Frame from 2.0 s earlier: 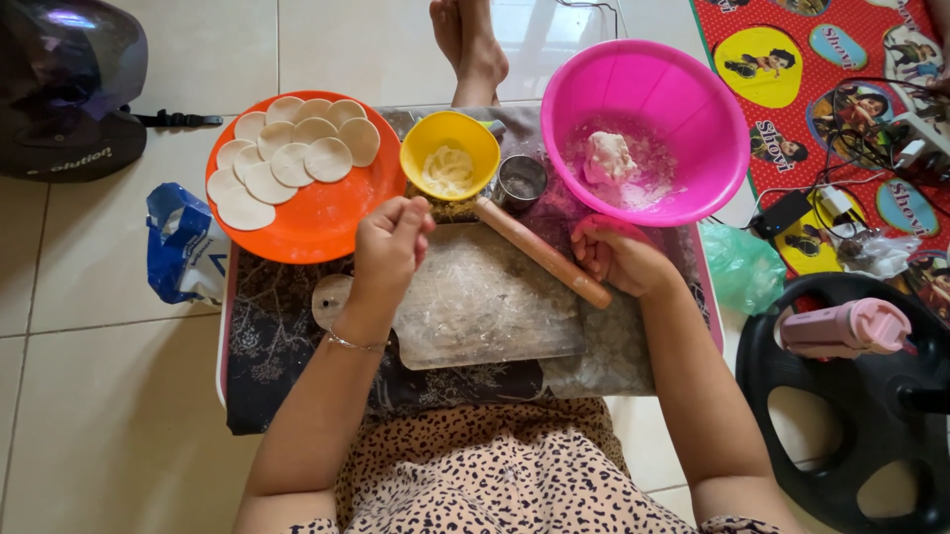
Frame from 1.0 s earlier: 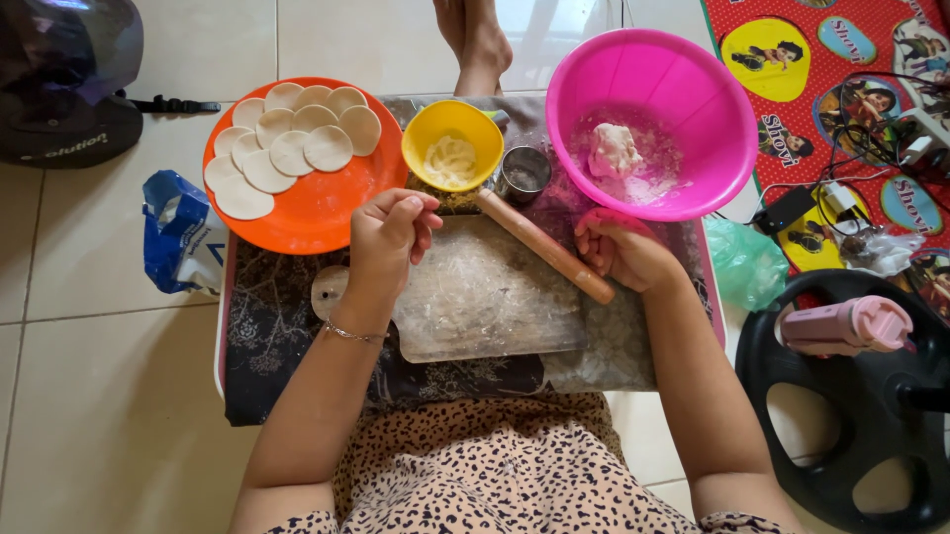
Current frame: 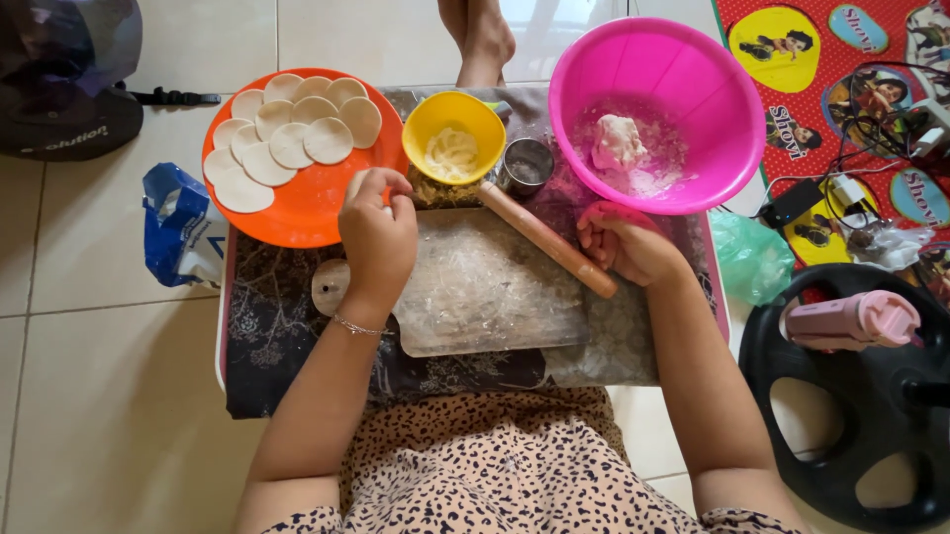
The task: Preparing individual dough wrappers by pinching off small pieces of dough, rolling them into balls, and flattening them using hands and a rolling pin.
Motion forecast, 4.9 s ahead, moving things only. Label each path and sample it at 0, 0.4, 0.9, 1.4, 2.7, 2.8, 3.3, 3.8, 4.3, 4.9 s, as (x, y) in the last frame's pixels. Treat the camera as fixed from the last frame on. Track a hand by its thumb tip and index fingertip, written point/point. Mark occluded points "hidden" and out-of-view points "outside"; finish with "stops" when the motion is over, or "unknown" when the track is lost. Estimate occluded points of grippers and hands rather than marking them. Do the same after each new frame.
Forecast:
small piece of white dough: hidden hidden hidden hidden (387, 294) (385, 295) (439, 283) (532, 236) (539, 229) (548, 221)
wooden rolling pin: (548, 239) (548, 239) (548, 239) (546, 231) (627, 246) stops
left hand: (397, 195)/(407, 193) (452, 258)/(458, 263) (398, 209)/(416, 198) (406, 280)/(436, 237) (382, 267)/(389, 246) (379, 270)/(386, 247) (435, 262)/(441, 219) (422, 238)/(425, 206) (395, 233)/(400, 212) (393, 231)/(404, 217)
right hand: (598, 212)/(584, 219) (597, 210)/(583, 220) (597, 215)/(583, 224) (564, 269)/(579, 240) (488, 325)/(513, 268) (518, 289)/(571, 272) (429, 306)/(436, 264) (540, 215)/(512, 215) (585, 170)/(567, 236) (553, 173)/(530, 216)

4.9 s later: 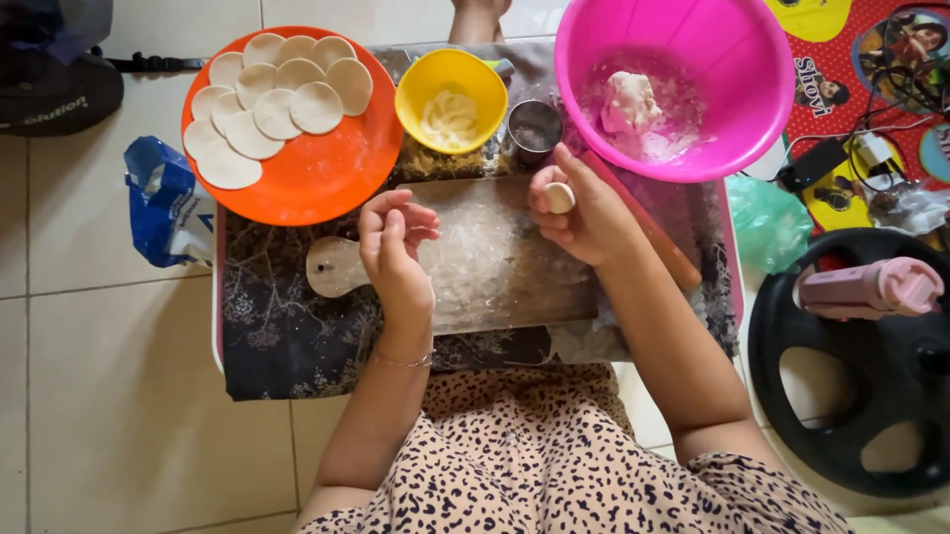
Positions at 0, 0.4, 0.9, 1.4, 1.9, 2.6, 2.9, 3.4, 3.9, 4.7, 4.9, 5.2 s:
small piece of white dough: (560, 197) (556, 196) (551, 195) (546, 193) (541, 198) (535, 204) (539, 217) (567, 214) (560, 211) (533, 207) (514, 213) (516, 220)
left hand: (393, 210)/(404, 195) (393, 209)/(406, 194) (396, 211)/(410, 197) (396, 212)/(409, 197) (399, 211)/(412, 197) (405, 216)/(411, 202) (404, 217)/(410, 203) (401, 216)/(413, 206) (402, 213)/(416, 207) (496, 203)/(513, 242) (508, 203)/(514, 208) (506, 219)/(520, 208)
right hand: (566, 144)/(540, 191) (532, 181)/(549, 203) (567, 151)/(557, 193) (555, 166)/(544, 171) (584, 142)/(567, 206) (544, 172)/(522, 181) (542, 182)/(515, 200) (593, 146)/(563, 222) (566, 154)/(537, 202) (535, 199)/(524, 155) (500, 240)/(508, 168) (517, 217)/(492, 196)

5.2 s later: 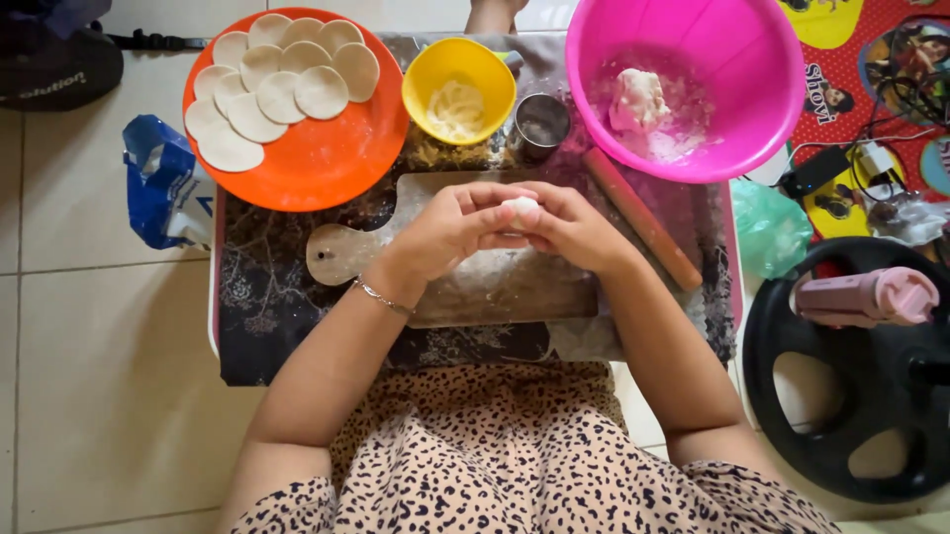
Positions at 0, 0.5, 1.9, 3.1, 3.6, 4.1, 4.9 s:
small piece of white dough: (521, 211) (517, 209) (516, 203) (513, 225) (531, 245) (521, 235) (517, 209)
left hand: (512, 209)/(526, 198) (505, 202)/(526, 190) (511, 202)/(510, 201) (532, 240)/(527, 255) (534, 239)/(526, 262) (538, 245)/(525, 264) (517, 219)/(516, 245)
right hand: (522, 208)/(498, 186) (509, 210)/(495, 190) (521, 183)/(530, 228) (518, 205)/(528, 248) (515, 211)/(531, 248) (515, 207)/(529, 244) (531, 194)/(549, 250)

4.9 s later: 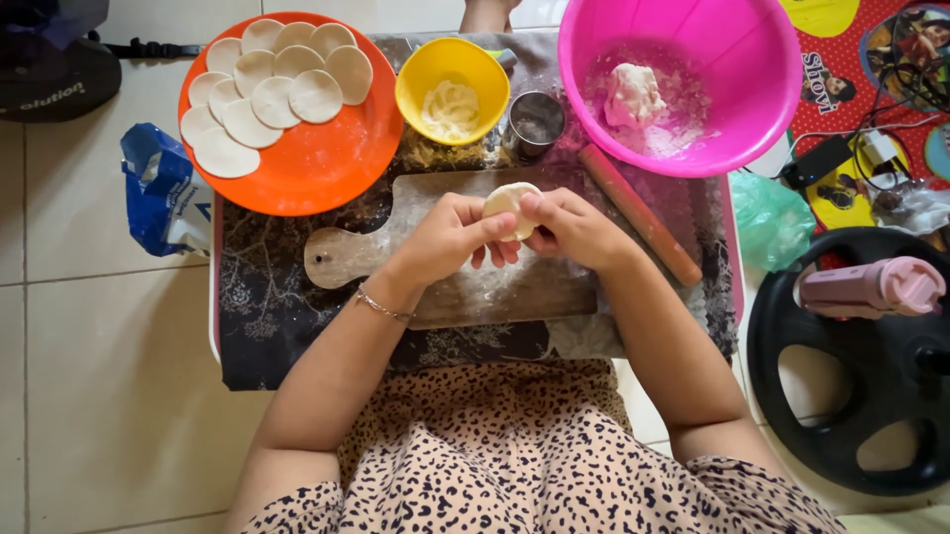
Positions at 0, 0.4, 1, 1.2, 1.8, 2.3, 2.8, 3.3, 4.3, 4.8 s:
small piece of white dough: (512, 209) (514, 217) (511, 232) (511, 232) (516, 235) (522, 228) (523, 224) (519, 240) (521, 228) (530, 230)
left hand: (512, 219)/(512, 245) (505, 207)/(505, 237) (503, 200)/(506, 235) (519, 227)/(511, 251) (515, 223)/(510, 245) (512, 209)/(510, 240) (509, 211)/(506, 247) (499, 208)/(496, 245) (514, 224)/(511, 246) (515, 217)/(515, 241)
right hand: (526, 193)/(546, 249) (528, 192)/(539, 251) (517, 208)/(538, 250) (519, 202)/(539, 248) (528, 196)/(538, 254) (522, 209)/(534, 241) (514, 215)/(523, 243) (516, 217)/(527, 249) (506, 192)/(511, 229) (522, 187)/(529, 223)

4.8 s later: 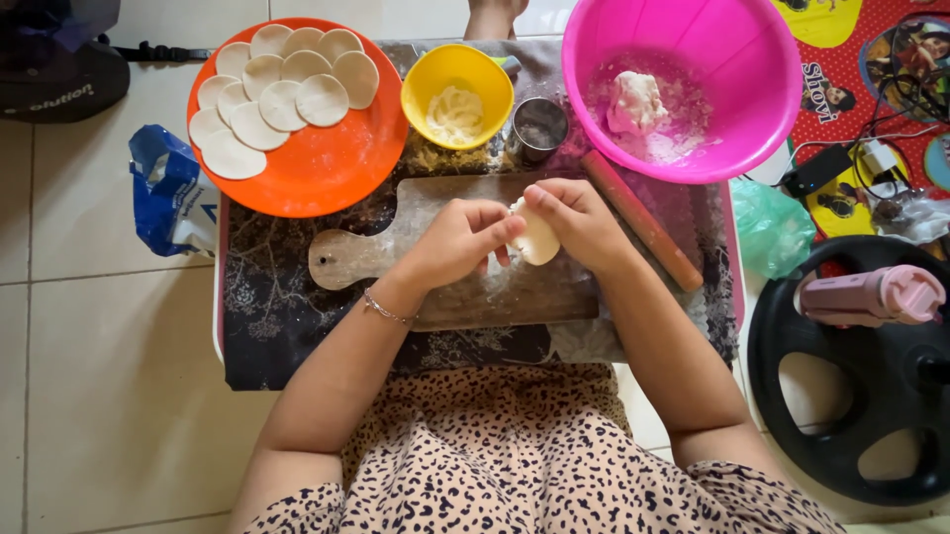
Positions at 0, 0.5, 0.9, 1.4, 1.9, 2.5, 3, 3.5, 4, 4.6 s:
small piece of white dough: (534, 231) (528, 222) (530, 253) (530, 255) (528, 237) (527, 233) (533, 237) (534, 239) (528, 227) (530, 219)
left hand: (520, 218)/(519, 243) (516, 210)/(519, 233) (523, 236)/(516, 260) (524, 248)/(508, 263) (521, 240)/(512, 245) (518, 213)/(519, 227) (517, 223)/(516, 232) (520, 227)/(514, 240) (524, 218)/(514, 239) (524, 218)/(518, 238)
right hand: (526, 189)/(533, 225) (523, 184)/(525, 223) (513, 211)/(525, 239) (508, 222)/(521, 237) (514, 222)/(520, 222) (517, 206)/(522, 211) stops

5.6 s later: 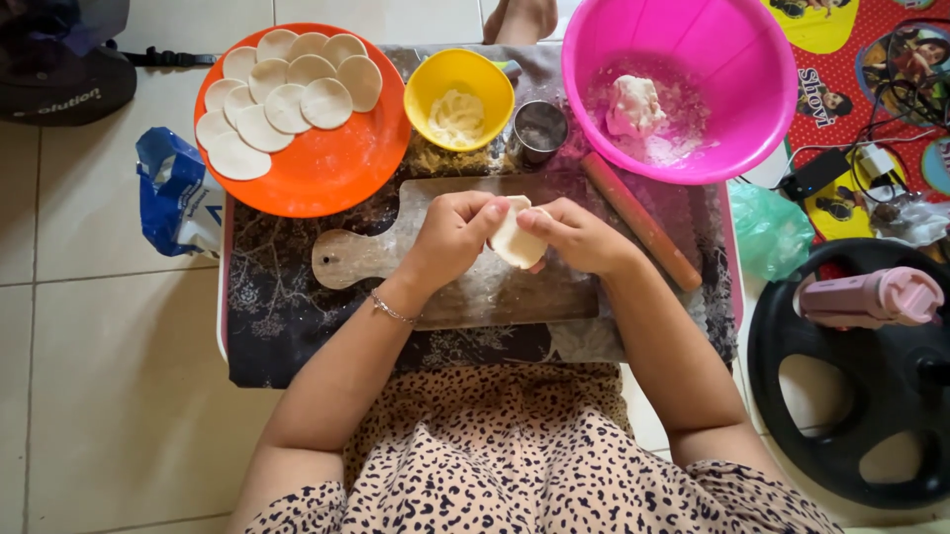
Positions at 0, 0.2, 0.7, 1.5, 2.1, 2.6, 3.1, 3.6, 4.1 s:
small piece of white dough: (520, 233) (519, 238) (519, 243) (522, 210) (506, 209) (504, 202) (394, 152) (430, 171) (432, 172)
left hand: (509, 197)/(504, 236) (508, 202)/(513, 221) (507, 204)/(514, 213) (511, 216)/(506, 211) (503, 208)/(498, 207) (491, 187)/(491, 187) (377, 143)/(385, 132) (411, 156)/(430, 145) (411, 157)/(429, 142)
right hand: (521, 215)/(521, 255) (523, 218)/(522, 258) (516, 221)/(525, 252) (529, 187)/(529, 214) (509, 219)/(523, 223) (518, 204)/(524, 213) (474, 116)/(452, 100) (445, 145)/(434, 129) (458, 145)/(447, 125)

